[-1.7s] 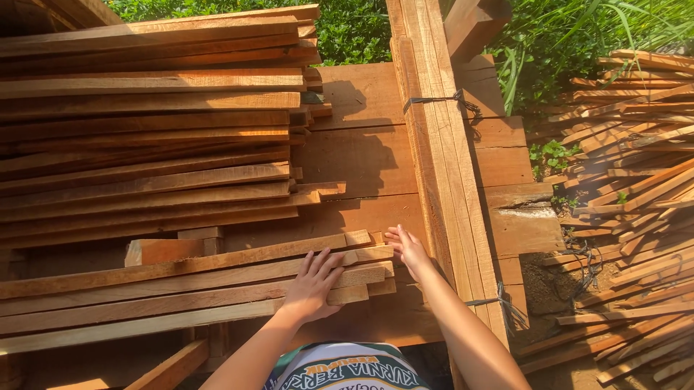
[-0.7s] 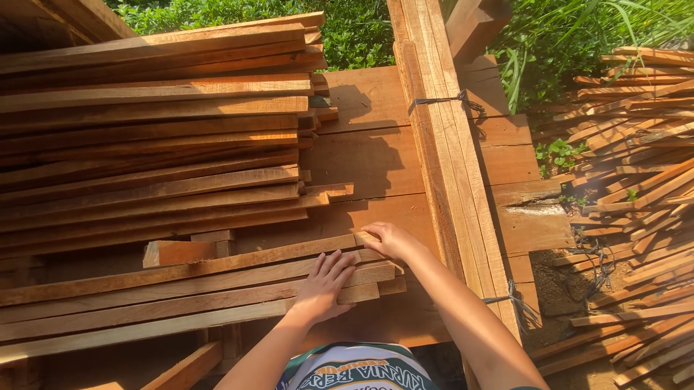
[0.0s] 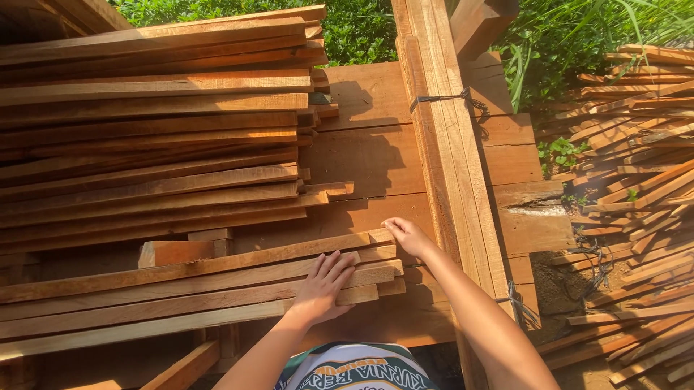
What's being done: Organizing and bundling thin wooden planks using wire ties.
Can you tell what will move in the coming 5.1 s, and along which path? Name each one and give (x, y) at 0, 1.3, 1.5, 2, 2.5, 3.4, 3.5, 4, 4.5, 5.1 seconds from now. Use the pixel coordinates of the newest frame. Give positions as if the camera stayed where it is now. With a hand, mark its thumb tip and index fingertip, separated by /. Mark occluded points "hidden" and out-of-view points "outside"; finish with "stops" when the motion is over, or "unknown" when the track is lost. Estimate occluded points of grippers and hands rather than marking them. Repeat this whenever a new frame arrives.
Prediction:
left hand: (349, 306)/(352, 266) (323, 309)/(315, 278) (311, 307)/(296, 274) (301, 309)/(289, 272) (301, 307)/(289, 273) (321, 288)/(316, 272) (325, 287)/(320, 272) (329, 285)/(323, 272) (340, 280)/(336, 272) (335, 269)/(330, 255)
right hand: (388, 226)/(383, 226) (367, 307)/(371, 288) (363, 298)/(365, 281) (389, 299)/(393, 281) (393, 291)/(397, 270) (392, 263)/(391, 256) (383, 278)/(385, 260) (401, 255)/(395, 250) (402, 249)/(401, 242) (409, 239)/(396, 236)

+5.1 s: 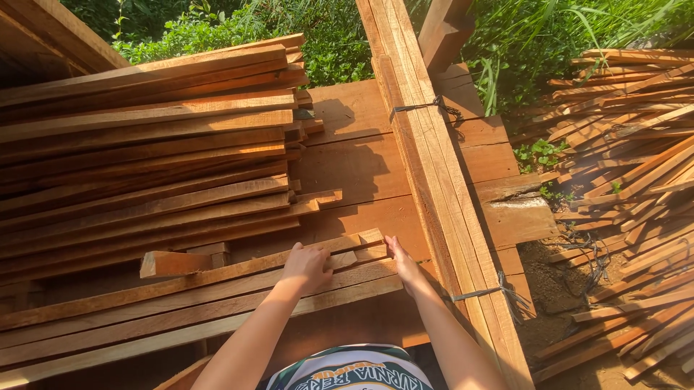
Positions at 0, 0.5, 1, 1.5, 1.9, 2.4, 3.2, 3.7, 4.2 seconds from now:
bunch of thin wooden planks: (195, 307) (200, 303) (200, 306) (203, 305) (196, 308) (131, 331) (89, 332) (80, 332) (51, 339)
left hand: (330, 274)/(324, 261) (365, 266)/(359, 256) (337, 252)/(334, 239) (361, 247)/(357, 236) (316, 258)/(307, 238) (219, 290)/(220, 288) (144, 356)/(115, 303) (120, 359)/(100, 312) (97, 363)/(78, 313)
right hand: (396, 237)/(386, 238) (383, 230)/(382, 231) (373, 220)/(372, 223) (375, 226)/(371, 224) (368, 237)/(379, 220) (265, 303)/(270, 278) (222, 318)/(238, 281) (129, 331)/(162, 290) (100, 368)/(101, 309)

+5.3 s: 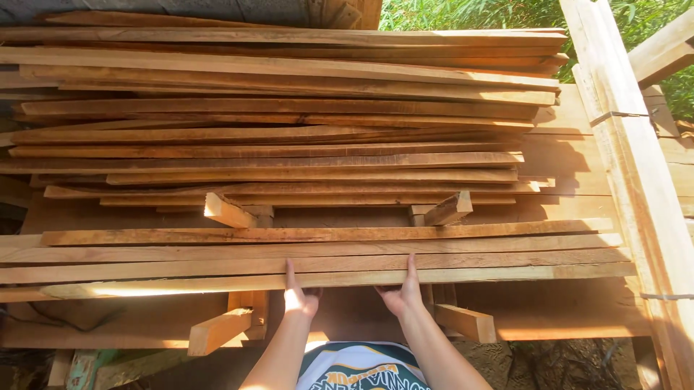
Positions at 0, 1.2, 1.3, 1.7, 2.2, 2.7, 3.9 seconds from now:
bunch of thin wooden planks: (314, 260) (303, 262) (302, 262) (306, 262) (295, 266) stops
left hand: (287, 261)/(301, 263) (284, 264)/(297, 281) (285, 264)/(299, 282) (274, 266)/(296, 266) (279, 268)/(298, 271) (273, 265)/(290, 277) (273, 276)/(293, 271)
right hand: (413, 255)/(395, 259) (306, 240)/(342, 241) (305, 240)/(344, 242) (307, 239)/(338, 239) (255, 241)/(288, 238) (296, 225)/(315, 219) (312, 245)/(330, 233)

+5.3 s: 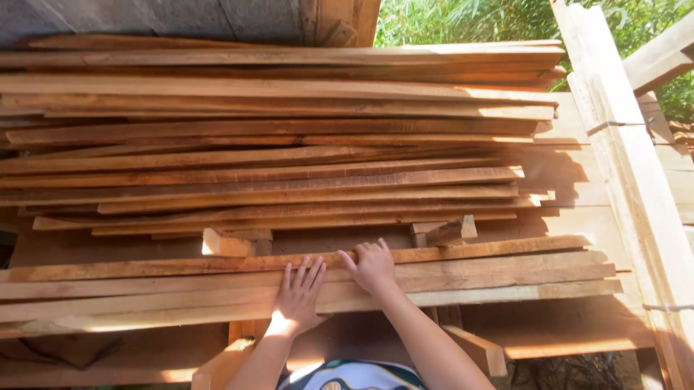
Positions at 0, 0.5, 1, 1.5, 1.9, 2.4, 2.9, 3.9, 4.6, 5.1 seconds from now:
bunch of thin wooden planks: (309, 286) (310, 282) (305, 282) (283, 283) (259, 284) (265, 281) (273, 285) (267, 286) (256, 287) (240, 286)
left hand: (335, 314)/(323, 264) (333, 312)/(323, 262) (328, 315)/(325, 262) (253, 300)/(232, 253) (245, 306)/(221, 259) (242, 275)/(232, 249) (231, 241)/(228, 260) (231, 247)/(227, 258) (232, 259)/(225, 248) (159, 313)/(188, 305)
right hand: (341, 252)/(356, 252) (335, 239)/(358, 256) (331, 276)/(327, 250) (300, 294)/(298, 257) (262, 304)/(295, 257) (266, 267)/(278, 246) (270, 241)/(288, 255) (278, 251)/(281, 248) (263, 243)/(272, 245) (167, 259)/(200, 258)

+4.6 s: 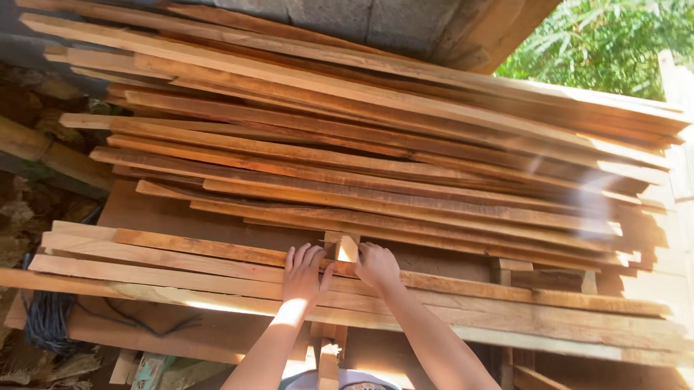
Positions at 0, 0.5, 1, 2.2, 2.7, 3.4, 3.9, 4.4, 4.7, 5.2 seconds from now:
bunch of thin wooden planks: (347, 297) (331, 293) (325, 298) (363, 292) (369, 296) (387, 296) (389, 299) (352, 296) (331, 292) (330, 288)
left hand: (331, 266)/(322, 252) (254, 306)/(270, 299) (260, 298)/(285, 299) (369, 337)/(377, 269) (358, 333)/(373, 269) (440, 335)/(452, 275) (456, 337)/(461, 283) (313, 304)/(294, 256) (298, 312)/(275, 268) (303, 308)/(280, 265)
right hand: (357, 254)/(361, 256) (275, 256)/(294, 257) (263, 255)/(290, 266) (415, 330)/(446, 285) (418, 334)/(438, 284) (488, 315)/(469, 307) (492, 318)/(460, 319) (367, 325)/(371, 312) (322, 317)/(347, 265) (323, 313)/(354, 264)

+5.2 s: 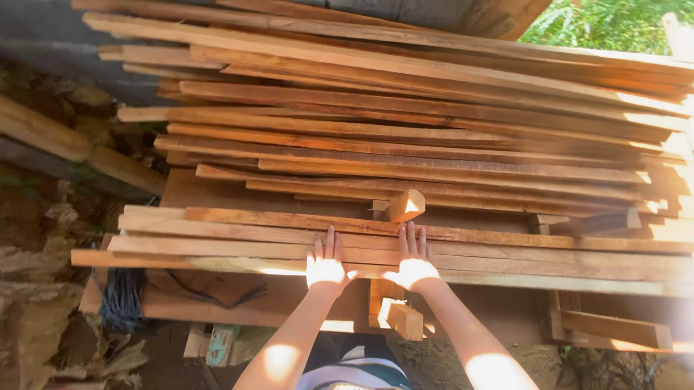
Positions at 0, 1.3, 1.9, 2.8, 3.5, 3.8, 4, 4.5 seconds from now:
short black wire tie: (211, 299) (206, 297) (211, 305) (292, 276) (357, 237) (365, 245) (372, 255) (382, 254)
left hand: (362, 272)/(336, 235) (205, 311)/(206, 301) (183, 286)/(196, 287) (247, 316)/(252, 314) (280, 279)/(300, 268) (304, 278)/(316, 268) (310, 282)/(318, 272) (320, 289)/(320, 279)
right hand: (381, 276)/(404, 229) (201, 312)/(211, 297) (216, 321)/(219, 319) (260, 244)/(247, 246) (305, 206)/(321, 215) (312, 205)/(327, 211) (311, 206)/(326, 211) (328, 211)/(331, 212)

